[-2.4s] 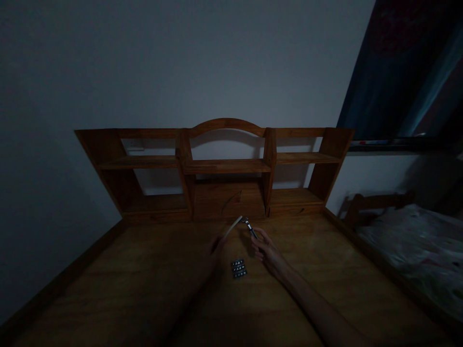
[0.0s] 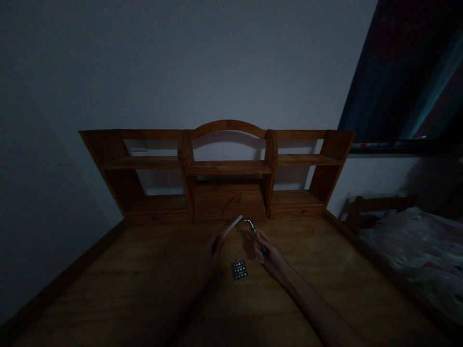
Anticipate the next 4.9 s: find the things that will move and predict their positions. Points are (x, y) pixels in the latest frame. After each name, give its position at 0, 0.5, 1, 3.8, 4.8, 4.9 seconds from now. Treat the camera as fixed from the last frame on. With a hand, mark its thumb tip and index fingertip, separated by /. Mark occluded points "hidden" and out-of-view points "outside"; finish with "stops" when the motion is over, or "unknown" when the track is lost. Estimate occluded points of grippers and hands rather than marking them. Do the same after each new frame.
white toothbrush with dark bristles: (226, 233) (224, 234) hidden (225, 233) (227, 248) (227, 249)
right hand: (259, 236)/(251, 233) (258, 236)/(250, 233) (258, 236)/(249, 233) (262, 234)/(260, 243) stops

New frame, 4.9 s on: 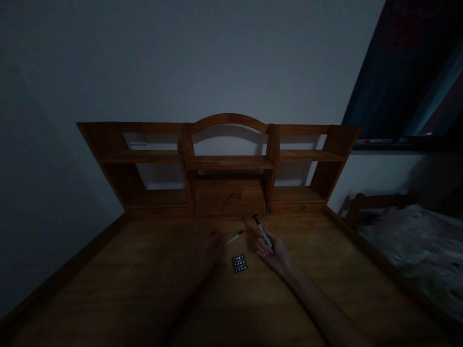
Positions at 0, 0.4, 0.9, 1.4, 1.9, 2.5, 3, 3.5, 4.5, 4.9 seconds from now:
left hand: (225, 239)/(227, 239) (239, 254)/(241, 254) (240, 257)/(240, 256) stops

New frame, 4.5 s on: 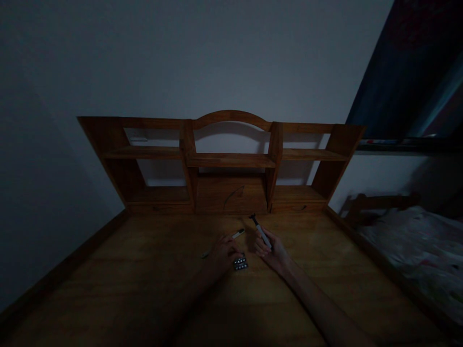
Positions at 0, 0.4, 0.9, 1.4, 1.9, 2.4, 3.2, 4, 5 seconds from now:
silver and black razor handle: (262, 232) (262, 233) (262, 232) (253, 234) (245, 244) (246, 243) (246, 243) stops
razor blade cartridge: (241, 254) (241, 254) (240, 250) (231, 233) (234, 237) (235, 237) stops
left hand: (242, 254)/(240, 254) (241, 254)/(238, 254) (239, 248)/(238, 250) (231, 233)/(232, 234) (234, 240)/(235, 235) (234, 239)/(238, 233) (233, 239)/(238, 233) (238, 244)/(239, 232) (238, 244)/(239, 231)
right hand: (261, 228)/(260, 237) (261, 228)/(260, 237) (262, 228)/(260, 236) (251, 237)/(253, 237) (245, 245)/(246, 252) (246, 243)/(243, 248) (246, 244)/(248, 253) stops

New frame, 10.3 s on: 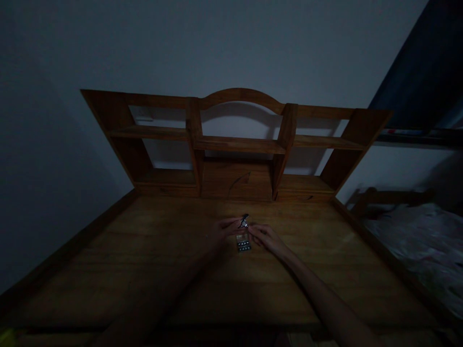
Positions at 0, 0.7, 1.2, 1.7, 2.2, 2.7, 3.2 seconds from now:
white toothbrush with dark bristles: (239, 221) (238, 221) (238, 220) (236, 217) (230, 226) stops
silver and black razor handle: (253, 227) (252, 228) (252, 228) (254, 223) (267, 221) (265, 221) (331, 222)
razor blade cartridge: (244, 222) (244, 223) (244, 222) (244, 216) (265, 200) (258, 203) (321, 204)
left hand: (240, 222)/(245, 219) (242, 224)/(244, 218) (242, 224)/(242, 214) (231, 217)/(233, 213) (250, 253)/(252, 226) (248, 257)/(253, 230) unknown
right hand: (251, 228)/(251, 241) (250, 228)/(252, 240) (250, 228)/(252, 239) (250, 227)/(252, 230) (268, 212)/(256, 216) (264, 215)/(257, 220) (330, 223)/(329, 225)

